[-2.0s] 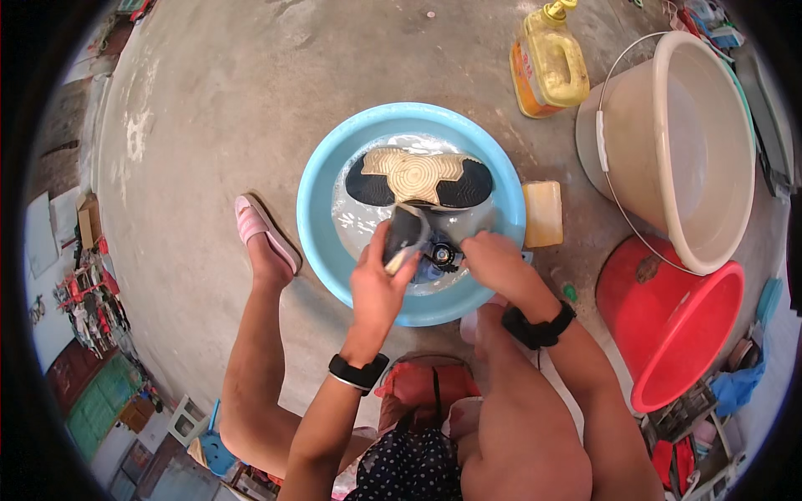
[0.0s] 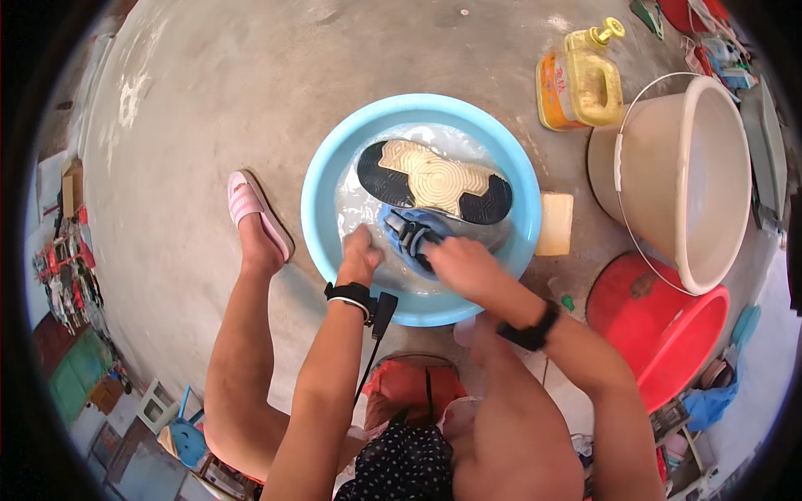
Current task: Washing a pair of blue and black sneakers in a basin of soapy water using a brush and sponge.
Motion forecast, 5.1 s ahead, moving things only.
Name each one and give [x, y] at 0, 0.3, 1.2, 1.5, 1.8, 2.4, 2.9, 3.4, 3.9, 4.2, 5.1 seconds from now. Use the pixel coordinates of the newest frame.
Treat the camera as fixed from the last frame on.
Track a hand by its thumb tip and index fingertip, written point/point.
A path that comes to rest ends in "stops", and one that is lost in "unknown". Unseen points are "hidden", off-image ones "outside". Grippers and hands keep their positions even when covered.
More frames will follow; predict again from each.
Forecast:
blue and black sneaker: [403, 235] [393, 224] [395, 224] [400, 232] [394, 220] [392, 234] [393, 227] [405, 221] [404, 229] [394, 223] [388, 241]
blue scrub brush: [432, 249] [434, 251] [437, 256] [439, 258] [433, 254] [423, 248] [422, 234] hidden hidden hidden hidden
left hand: [361, 227]/[366, 223] [371, 243]/[359, 237] [369, 235]/[359, 234] [351, 218]/[360, 220] [359, 227]/[364, 224] [353, 212]/[358, 208] [353, 224]/[354, 224] [364, 212]/[369, 212] [360, 211]/[362, 206] [361, 216]/[367, 215] [353, 224]/[352, 227]
right hand: [440, 263]/[439, 260] [409, 239]/[406, 227] [411, 231]/[408, 228] [460, 280]/[461, 279] [411, 231]/[411, 224] [449, 261]/[449, 257] [447, 258]/[440, 238] [418, 223]/[418, 219] [442, 251]/[438, 236] [412, 225]/[413, 225] [423, 244]/[419, 237]

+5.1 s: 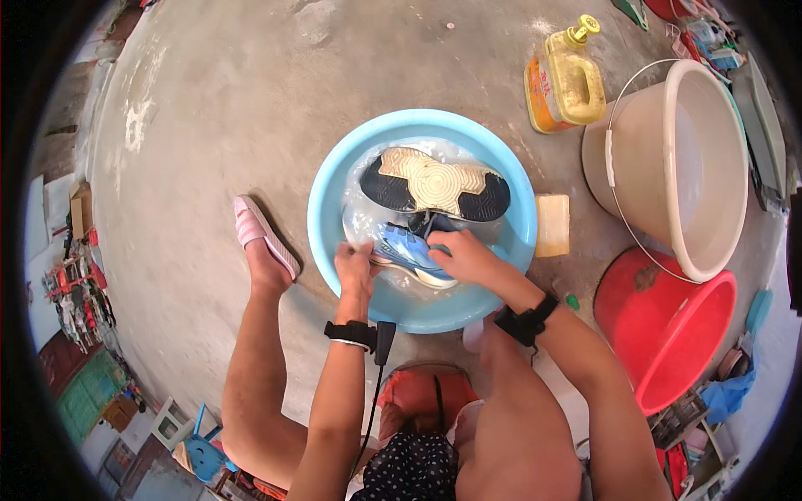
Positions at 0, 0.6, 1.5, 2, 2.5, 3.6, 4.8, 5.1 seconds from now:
blue and black sneaker: [401, 250] [376, 234] [367, 247] [360, 257] [356, 261] [349, 255] [372, 247] [371, 239]
blue scrub brush: hidden [436, 235] [430, 247] [427, 258] [420, 264] [423, 281] [431, 262] [432, 258]
left hand: [367, 235]/[366, 238] [353, 254]/[335, 247] [351, 274]/[325, 260] [337, 282]/[310, 265] [337, 287]/[316, 275] [330, 276]/[319, 265] [366, 282]/[347, 234] [356, 265]/[338, 227]
right hand: [432, 251]/[429, 245] [455, 257]/[446, 244] [434, 250]/[443, 248] [427, 259]/[449, 259] [419, 257]/[448, 267] [418, 271]/[449, 287] [421, 239]/[435, 243] [425, 248]/[449, 267]

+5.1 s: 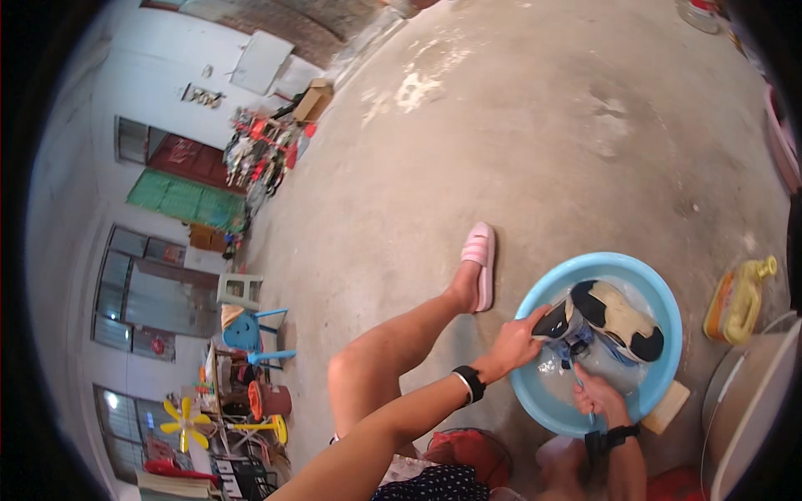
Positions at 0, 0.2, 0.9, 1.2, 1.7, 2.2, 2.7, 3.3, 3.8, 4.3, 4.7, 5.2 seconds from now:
blue and black sneaker: [564, 329] [563, 325] [560, 325] [576, 335] [562, 355] [554, 326] [548, 328] [546, 331] [544, 325] [543, 323] [545, 324] [561, 349]
blue scrub brush: [578, 374] [578, 374] [578, 371] [580, 376] [583, 384] [592, 353] [575, 356] [575, 359] [586, 348] [565, 385] [589, 353] [583, 369]
left hand: [539, 338]/[550, 304] [546, 332]/[554, 300] [540, 329]/[545, 300] [547, 341]/[557, 309] [542, 354]/[557, 322] [531, 327]/[538, 303] [521, 332]/[528, 309] [518, 333]/[526, 312] [518, 330]/[520, 314] [520, 327]/[523, 315] [521, 329]/[523, 317] [542, 354]/[547, 329]
right hand: [579, 364]/[583, 389] [590, 354]/[602, 364] [586, 363]/[590, 387] [606, 356]/[619, 361] [579, 369]/[582, 389] [587, 357]/[600, 368] [581, 348]/[584, 367] [577, 355]/[582, 365] [586, 351]/[590, 361] [565, 361]/[566, 389] [591, 358]/[598, 370] [584, 367]/[586, 377]

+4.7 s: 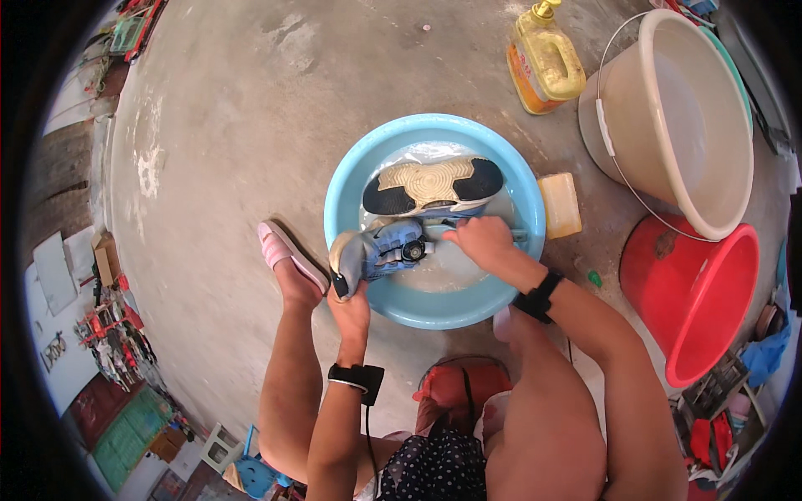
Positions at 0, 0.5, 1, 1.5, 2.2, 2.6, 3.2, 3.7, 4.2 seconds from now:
blue and black sneaker: [377, 252] [407, 258] [404, 257] [388, 255] [389, 260] [380, 253] [389, 256] [383, 253] [410, 262]
blue scrub brush: [441, 232] [453, 246] hidden hidden [455, 268] [444, 225] [448, 264] [444, 225] [453, 243]
left hand: [362, 276]/[354, 265] [396, 279]/[379, 256] [390, 275]/[376, 254] [362, 278]/[354, 262] [370, 289]/[358, 269] [370, 280]/[357, 265] [370, 285]/[359, 265] [369, 282]/[354, 265] [395, 286]/[378, 264]
right hand: [446, 234]/[465, 235] [450, 245]/[464, 247] [457, 244]/[461, 245] [440, 241]/[454, 243] [441, 260]/[470, 267] [446, 235]/[459, 234] [445, 256]/[474, 274] [453, 232]/[466, 232] [455, 244]/[465, 245]

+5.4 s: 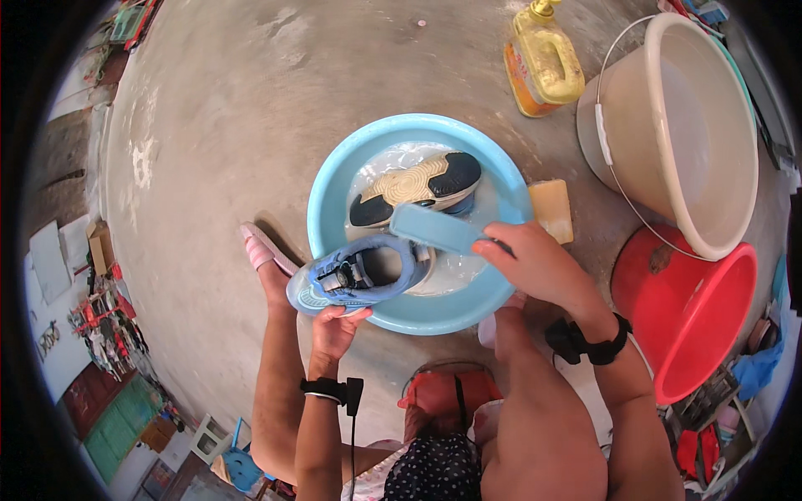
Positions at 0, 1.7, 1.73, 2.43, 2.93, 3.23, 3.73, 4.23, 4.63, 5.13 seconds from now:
blue and black sneaker: [355, 276] [335, 270] [336, 270] [384, 276] [404, 268] [404, 273] [408, 266] [407, 272] [413, 279] [413, 283]
blue scrub brush: [454, 234] [452, 221] [452, 222] [406, 244] [404, 236] [385, 233] [425, 214] [453, 231] [428, 253] [419, 256]
left hand: [341, 305]/[354, 285] [375, 303]/[298, 292] [375, 304]/[298, 292] [344, 270]/[365, 257] [378, 282]/[351, 263] [417, 274]/[394, 256] [424, 250]/[412, 237] [411, 236]/[406, 239] [401, 249]/[403, 247] [408, 252]/[408, 252]
right hand: [480, 247]/[494, 253] [444, 256]/[447, 244] [445, 258]/[447, 244] [436, 268]/[429, 247] [426, 260]/[424, 246] [416, 256]/[417, 245] [439, 243]/[437, 234] [472, 255]/[471, 248] [455, 271]/[437, 255] [450, 265]/[437, 256]

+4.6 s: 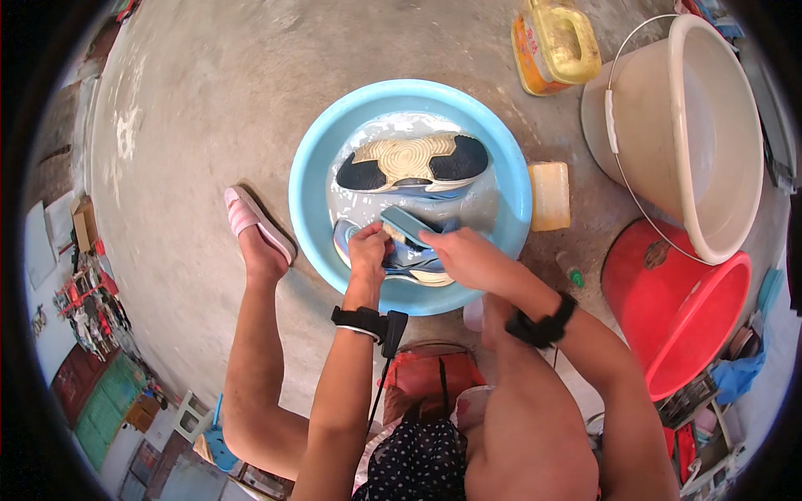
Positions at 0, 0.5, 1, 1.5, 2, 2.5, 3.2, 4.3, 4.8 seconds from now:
blue and black sneaker: [399, 256] [399, 259] [412, 253] [415, 251] [414, 252] [401, 249] [393, 247] stops
blue scrub brush: [416, 229] [406, 233] [405, 225] [408, 203] [425, 206] [442, 219] [454, 224] stops
left hand: [388, 224]/[389, 221] [394, 228]/[395, 227] [399, 226]/[400, 225] [403, 229]/[404, 227] [406, 232]/[408, 230] [411, 247]/[413, 238] [433, 281]/[436, 265] [438, 272]/[430, 261] [438, 273]/[429, 264]
right hand: [444, 250]/[425, 232] [438, 243]/[425, 233] [432, 230]/[424, 222] [438, 215]/[436, 212] [445, 211]/[445, 207] [458, 227]/[449, 214] [460, 252]/[466, 256] [451, 254]/[456, 259] [451, 251]/[457, 255]

